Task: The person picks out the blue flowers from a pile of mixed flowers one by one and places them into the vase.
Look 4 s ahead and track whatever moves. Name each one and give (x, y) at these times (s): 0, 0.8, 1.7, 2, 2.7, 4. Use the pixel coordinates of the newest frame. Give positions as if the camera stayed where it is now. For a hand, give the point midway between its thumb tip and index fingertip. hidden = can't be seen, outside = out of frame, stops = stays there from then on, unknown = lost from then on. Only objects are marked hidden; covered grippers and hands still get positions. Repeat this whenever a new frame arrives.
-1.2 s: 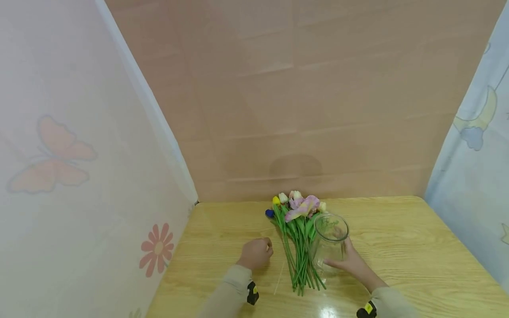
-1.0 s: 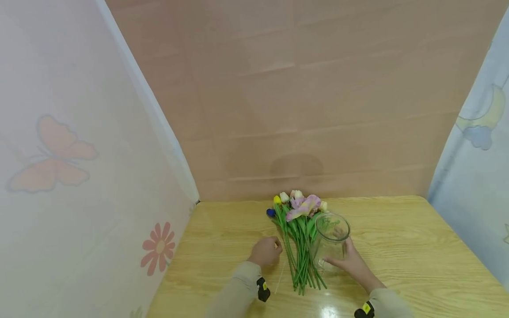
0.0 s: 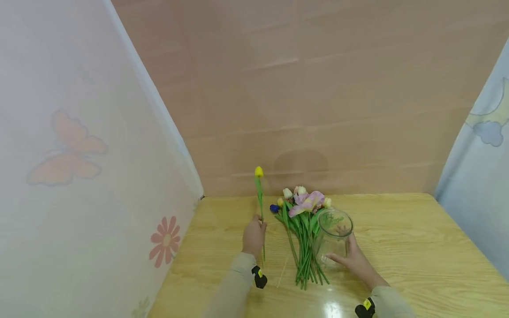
bright yellow tulip: (261, 206) (237, 229) stops
peach-yellow tulip: (289, 232) (289, 232) (288, 233) (285, 232) (244, 206) (228, 226)
left hand: (269, 225) (238, 242) (298, 254) (294, 244) (247, 222) (238, 239)

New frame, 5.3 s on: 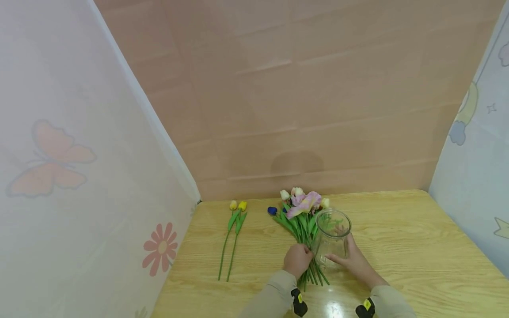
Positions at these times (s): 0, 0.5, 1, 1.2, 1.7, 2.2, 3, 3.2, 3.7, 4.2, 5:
pink lily: (305, 215) (303, 213) (294, 206) (290, 201) (236, 197) (234, 212) (238, 218) stops
left hand: (315, 260) (313, 250) (288, 230) (276, 225) (232, 223) (228, 238) (230, 249) (230, 248) (240, 239) (309, 253) (317, 253)

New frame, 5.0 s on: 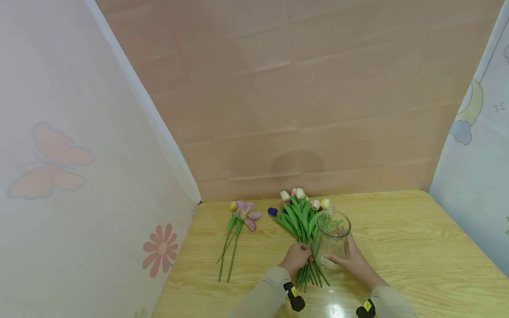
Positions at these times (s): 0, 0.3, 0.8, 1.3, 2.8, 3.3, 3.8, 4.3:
white tulip: (304, 223) (304, 223) (300, 223) (286, 211) (217, 230) (218, 233) stops
left hand: (317, 254) (319, 252) (306, 243) (283, 228) (218, 241) (218, 248) (233, 231) (299, 242)

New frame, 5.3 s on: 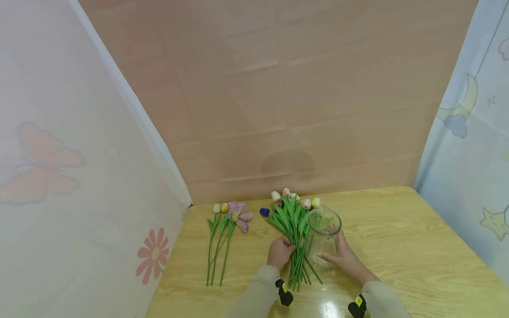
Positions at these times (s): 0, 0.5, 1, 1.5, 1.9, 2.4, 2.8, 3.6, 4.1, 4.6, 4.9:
white tulip: (286, 224) (283, 217) (270, 195) (238, 198) (216, 205) (211, 230) (211, 235) stops
left hand: (298, 250) (294, 239) (271, 219) (236, 217) (214, 226) (210, 243) (211, 247) (229, 235) (295, 256) (301, 259) (302, 256)

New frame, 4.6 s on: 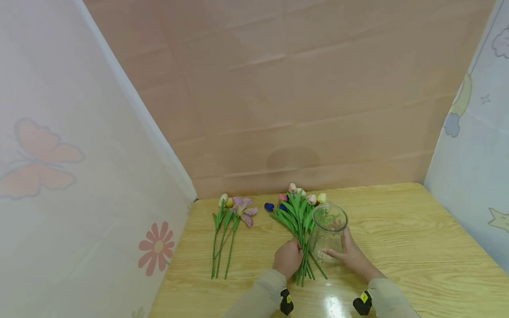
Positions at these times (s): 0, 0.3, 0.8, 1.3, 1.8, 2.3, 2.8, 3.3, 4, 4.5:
pale pink tulip: (298, 216) (298, 216) (298, 217) (298, 218) (294, 204) (275, 194) (232, 198) (223, 224) (226, 229) (226, 230)
left hand: (306, 255) (307, 252) (306, 245) (305, 248) (301, 230) (279, 222) (239, 227) (224, 247) (231, 248) (275, 243)

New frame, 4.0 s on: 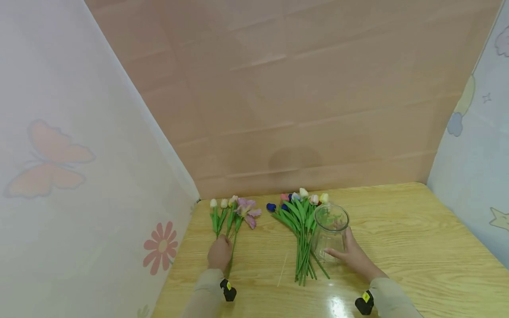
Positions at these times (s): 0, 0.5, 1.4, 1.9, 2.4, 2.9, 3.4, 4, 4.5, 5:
pale yellow tulip: (313, 223) (313, 223) (313, 223) (313, 223) (313, 224) (308, 218) (265, 190) (211, 219) (214, 231) (215, 229)
left hand: (233, 247) (276, 243) (309, 261) (312, 260) (309, 258) (300, 238) (262, 221) (213, 232) (214, 253) (233, 241)

